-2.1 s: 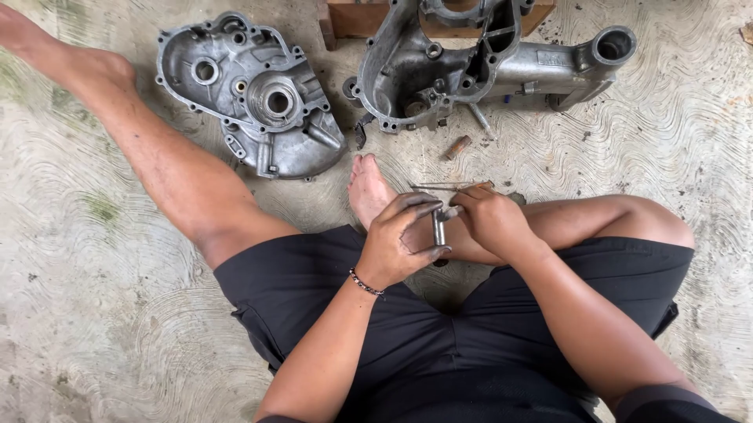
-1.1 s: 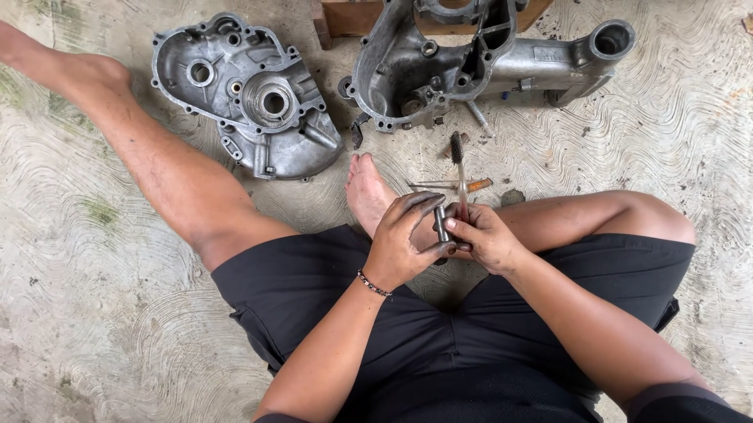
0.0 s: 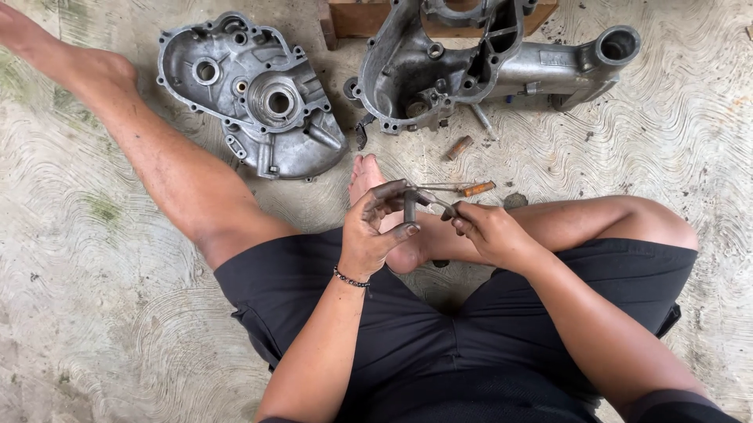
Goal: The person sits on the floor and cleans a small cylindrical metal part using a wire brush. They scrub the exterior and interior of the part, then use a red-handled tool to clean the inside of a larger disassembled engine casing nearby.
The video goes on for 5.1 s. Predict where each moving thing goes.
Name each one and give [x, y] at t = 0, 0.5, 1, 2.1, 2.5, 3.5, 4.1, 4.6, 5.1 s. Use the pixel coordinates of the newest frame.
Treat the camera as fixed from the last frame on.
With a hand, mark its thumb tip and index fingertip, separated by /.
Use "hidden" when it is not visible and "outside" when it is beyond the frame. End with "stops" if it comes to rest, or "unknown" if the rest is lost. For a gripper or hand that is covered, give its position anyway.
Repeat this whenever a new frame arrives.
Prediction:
small hollow metal cylinder: [409, 207] [411, 205] [469, 291] hidden hidden [427, 209] [407, 163] [400, 154] [410, 158]
red-handled wire brush: [452, 210] [446, 209] [492, 264] hidden hidden [479, 221] [485, 187] [469, 211] [474, 202]
left hand: [425, 228]/[404, 182] [422, 223]/[406, 180] [486, 328]/[472, 275] unknown
right hand: [455, 224]/[457, 231] [443, 225]/[449, 231] [470, 289]/[469, 289] unknown

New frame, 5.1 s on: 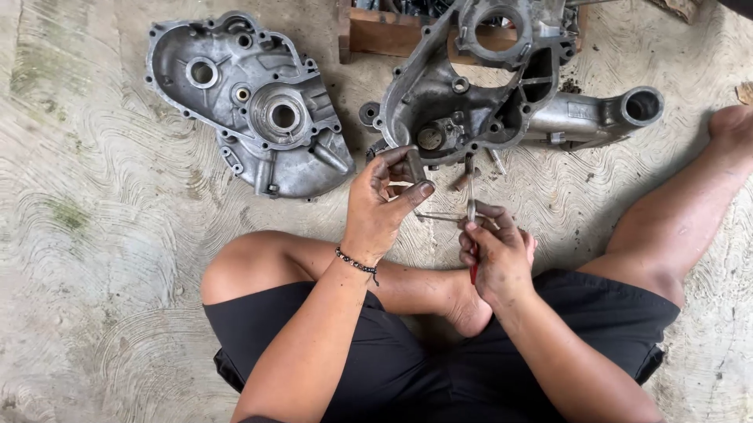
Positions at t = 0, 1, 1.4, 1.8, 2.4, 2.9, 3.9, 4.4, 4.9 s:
small hollow metal cylinder: [416, 167] [422, 173] [421, 176] [423, 181] [424, 181] [432, 186] [436, 189] stops
red-handled wire brush: [472, 214] [501, 198] [474, 197] [474, 206] [463, 212] [491, 192] [469, 202] [504, 196] [484, 192]
left hand: [436, 188]/[412, 148] [439, 192]/[418, 155] [442, 198]/[419, 157] [442, 200]/[418, 160] [445, 200]/[420, 161] [452, 206]/[427, 164] [456, 211]/[432, 168] stops
right hand: [472, 226]/[477, 208] [487, 213]/[493, 196] [471, 205]/[476, 193] [466, 208]/[467, 202] [462, 217]/[461, 214] [483, 202]/[482, 193] [472, 208]/[469, 200] [495, 203]/[486, 196] [490, 196]/[487, 196]

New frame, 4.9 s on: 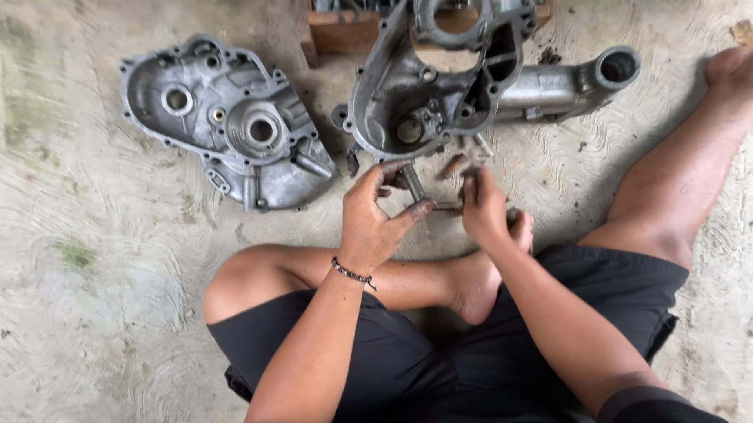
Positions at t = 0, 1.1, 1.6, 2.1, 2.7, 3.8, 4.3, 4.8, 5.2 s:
small hollow metal cylinder: [414, 184] [408, 185] [393, 176] [373, 167] [371, 167] [374, 170] stops
red-handled wire brush: [473, 176] [465, 171] [444, 188] [460, 182] [466, 180] [434, 209] [439, 191] [434, 194] [420, 204]
left hand: [433, 202]/[407, 160] [428, 204]/[400, 162] [417, 198]/[385, 153] [398, 185]/[362, 148] [397, 183]/[363, 149] [399, 185]/[368, 153] [405, 188]/[372, 153] stops
right hand: [479, 179]/[477, 180] [464, 179]/[466, 174] [439, 195]/[439, 193] [464, 187]/[469, 181] [465, 182]/[466, 176] [431, 209]/[434, 209] [439, 191]/[442, 188] [430, 197]/[433, 194] [418, 205]/[422, 205]

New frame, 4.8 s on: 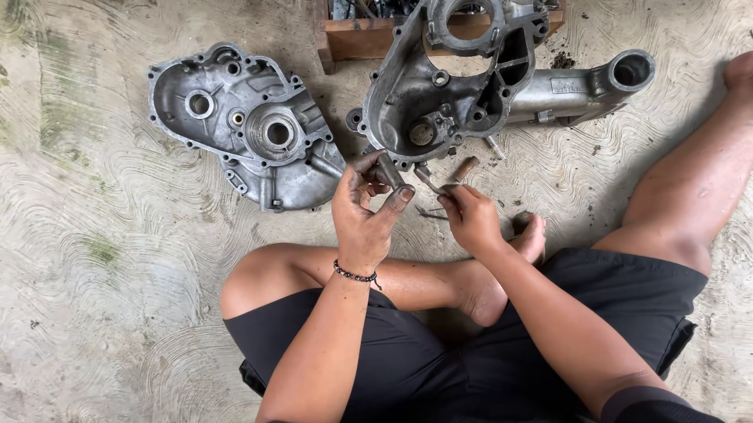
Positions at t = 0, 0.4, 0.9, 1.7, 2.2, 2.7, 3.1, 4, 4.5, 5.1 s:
small hollow metal cylinder: [392, 173] [393, 173] [391, 169] [393, 169] [421, 193] [421, 202] [426, 201] [429, 205] [432, 201] [422, 201]
red-handled wire brush: [446, 196] [432, 205] [471, 184] [485, 175] [476, 211] [470, 204] [462, 232] [470, 227] [477, 225] [472, 199]
left hand: [418, 189]/[387, 156] [419, 188]/[388, 155] [415, 188]/[384, 154] [417, 186]/[385, 154] [442, 217]/[411, 161] [425, 230]/[430, 179] [430, 232]/[432, 179] [434, 237]/[433, 182] [444, 231]/[431, 179] [438, 230]/[427, 182]
right hand: [441, 199]/[445, 196] [430, 207]/[434, 206] [472, 187]/[470, 176] [480, 185]/[482, 180] [476, 204]/[466, 208] [469, 212]/[458, 228] [466, 221]/[457, 237] [470, 211]/[466, 233] [475, 205]/[475, 229] [477, 199]/[477, 218]

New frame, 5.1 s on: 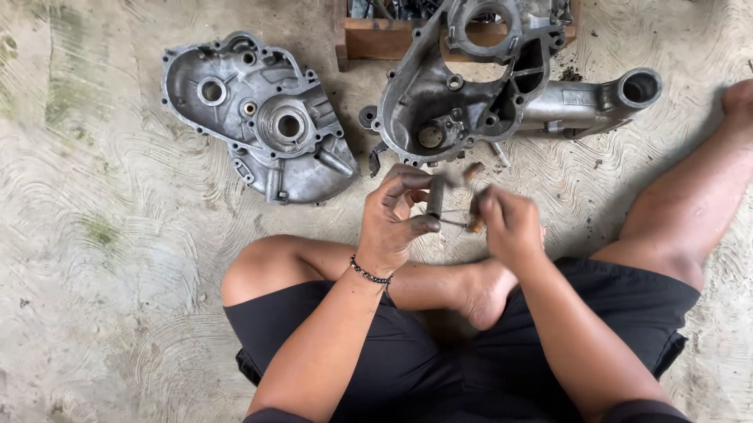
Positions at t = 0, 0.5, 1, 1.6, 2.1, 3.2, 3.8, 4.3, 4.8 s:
small hollow metal cylinder: [435, 196] [443, 187] [455, 213] [450, 214] [460, 218] [391, 198] [454, 220] [477, 243] [457, 233]
red-handled wire brush: [480, 200] [602, 201] [611, 230] [608, 227] [616, 220] [429, 241] [488, 199] [520, 213] [516, 252]
left hand: [450, 226]/[441, 179] [435, 195]/[435, 193] [460, 218]/[461, 209] [469, 222]/[461, 214] [455, 221]/[459, 226] [339, 179]/[414, 185] [462, 247]/[472, 196] [483, 268]/[483, 211] [462, 267]/[466, 204]
right hand: [486, 200]/[483, 219] [558, 211]/[566, 193] [551, 224]/[569, 219] [537, 214]/[560, 216] [580, 217]/[591, 212] [440, 238]/[439, 246] [463, 220]/[461, 222] [488, 245]/[486, 243] [511, 253]/[526, 264]

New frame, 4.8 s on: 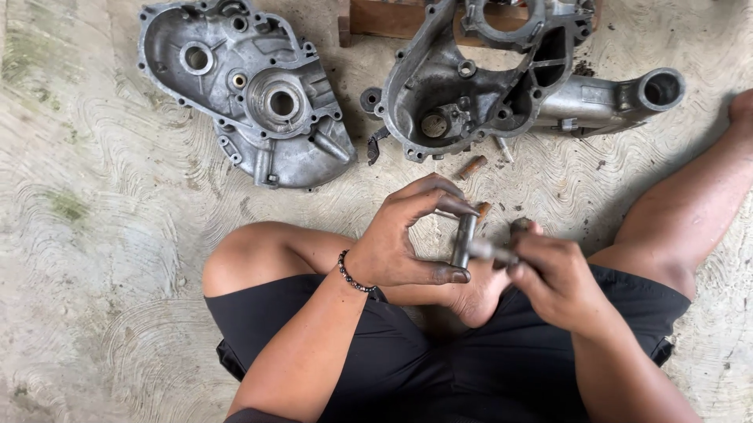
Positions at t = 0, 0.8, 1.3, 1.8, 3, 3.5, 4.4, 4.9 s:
small hollow metal cylinder: [464, 241] [469, 251] [472, 249] [479, 239] [484, 228] [486, 240] [475, 237] [483, 234]
red-handled wire brush: [520, 260] [546, 239] [542, 263] [536, 239] [508, 227] [551, 222] [553, 220] [568, 229]
left hand: [467, 279]/[475, 210] [471, 283]/[479, 221] [474, 290]/[480, 227] [486, 269]/[481, 213] [489, 245]/[493, 212] [482, 239]/[497, 222] [496, 253]/[486, 232] [510, 268]/[486, 258]
right hand: [516, 261]/[528, 272] [533, 268]/[532, 271] [553, 271]/[539, 259] [538, 252]/[512, 214] [496, 238]/[502, 241] [572, 207]/[549, 223] [577, 196]/[570, 214] [584, 191]/[578, 216]

